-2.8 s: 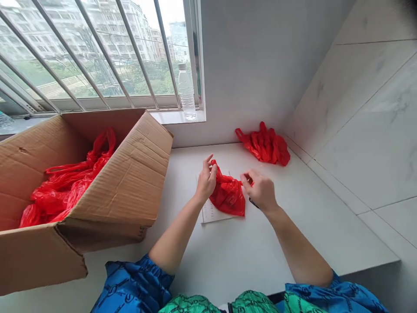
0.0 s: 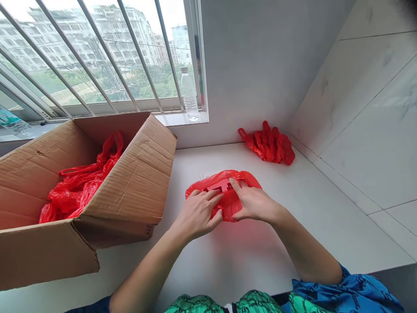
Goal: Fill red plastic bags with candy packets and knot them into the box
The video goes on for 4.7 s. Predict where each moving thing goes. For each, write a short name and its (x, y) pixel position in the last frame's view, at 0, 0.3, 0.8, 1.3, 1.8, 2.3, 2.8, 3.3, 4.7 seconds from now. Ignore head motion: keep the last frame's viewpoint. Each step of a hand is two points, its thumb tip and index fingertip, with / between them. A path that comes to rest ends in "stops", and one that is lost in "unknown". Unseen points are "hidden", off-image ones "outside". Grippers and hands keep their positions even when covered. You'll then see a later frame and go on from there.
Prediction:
red plastic bag: (225, 193) (221, 199) (217, 197) (216, 200) (216, 202) (213, 201) (218, 198) (217, 202) (219, 202)
left hand: (219, 210)/(225, 200) (219, 208)/(211, 225) (212, 216)/(207, 228) (207, 213)/(199, 221) (204, 218)/(197, 231) (200, 206)/(201, 203) (209, 202)/(206, 184) (187, 230)/(193, 228) (219, 162)/(217, 168)
right hand: (234, 218)/(228, 184) (229, 197)/(238, 198) (215, 203)/(212, 197) (234, 188)/(236, 195) (237, 194)/(234, 196) (234, 196)/(230, 185) (239, 190)/(238, 192) (253, 191)/(252, 192) (214, 182)/(213, 154)

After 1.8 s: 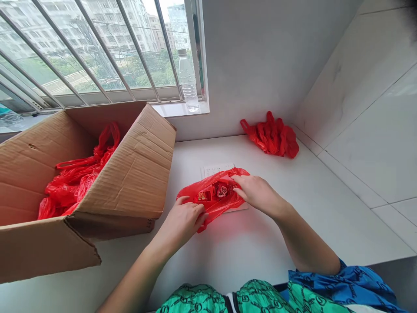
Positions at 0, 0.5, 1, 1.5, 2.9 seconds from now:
left hand: (205, 212)/(198, 224) (201, 199)/(202, 196) (210, 196)/(207, 177) (187, 223)/(194, 222) (221, 155)/(219, 161)
right hand: (238, 188)/(235, 190) (235, 190)/(231, 179) (241, 184)/(240, 186) (256, 185)/(255, 186) (215, 176)/(214, 146)

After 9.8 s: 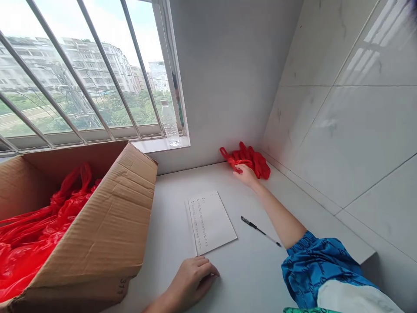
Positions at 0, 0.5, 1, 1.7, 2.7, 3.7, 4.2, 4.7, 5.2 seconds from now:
red plastic bag: (236, 163) (216, 214) (220, 216) (218, 209) (216, 223) (222, 231) (232, 227) (223, 225) (226, 225)
left hand: (213, 275)/(219, 279) (190, 241)/(194, 238) (215, 217)/(218, 207) (187, 207)/(189, 207) (196, 217)/(194, 221) (173, 231)/(178, 220) (217, 237)/(220, 228) (197, 223)/(202, 223) (210, 225)/(208, 224)
right hand: (234, 171)/(233, 166) (233, 198)/(236, 206) (223, 213)/(226, 209) (241, 201)/(243, 205) (236, 224)/(230, 220) (238, 246)/(234, 225) (228, 219)/(235, 227) (229, 221)/(230, 228) (219, 214)/(213, 208)

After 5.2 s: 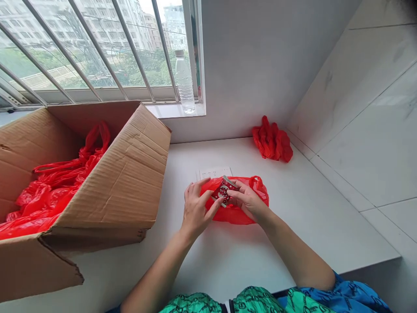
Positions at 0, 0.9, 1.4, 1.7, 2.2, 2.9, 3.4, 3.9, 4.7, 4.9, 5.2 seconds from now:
red and white candy packet: (225, 191) (229, 193) (220, 199) (224, 195) (218, 195) (219, 197) (228, 192) (235, 200) (231, 206) stops
left hand: (218, 198)/(216, 197) (214, 199)/(208, 205) (208, 200)/(214, 191) (203, 200)/(210, 189) (215, 193)/(215, 201) (213, 195)/(212, 208) (221, 207)/(215, 216) (223, 212)/(224, 216) (226, 208)/(227, 206) (225, 208)/(223, 206) (223, 209)/(221, 206)
right hand: (229, 190)/(222, 183) (239, 190)/(235, 187) (222, 203)/(222, 197) (230, 198)/(226, 191) (226, 196)/(222, 188) (225, 197)/(221, 190) (235, 191)/(230, 183) (248, 204)/(244, 199) (244, 199)/(243, 198) (244, 193)/(241, 195) (241, 198)/(238, 196)

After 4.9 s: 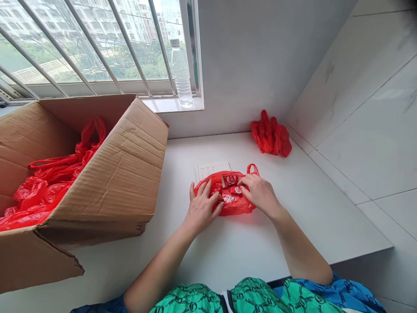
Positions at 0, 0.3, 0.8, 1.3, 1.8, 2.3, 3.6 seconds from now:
left hand: (222, 202)/(221, 200) (221, 204)/(219, 201) (219, 195)/(218, 192) (218, 195)/(216, 200) (210, 199)/(208, 188) (192, 203)/(190, 192) (227, 180)/(220, 155)
right hand: (241, 187)/(238, 189) (238, 192)/(235, 190) (231, 183)/(232, 187) (224, 192)/(223, 189) (245, 175)/(253, 161) (246, 181)/(244, 182) (234, 149)/(220, 159)

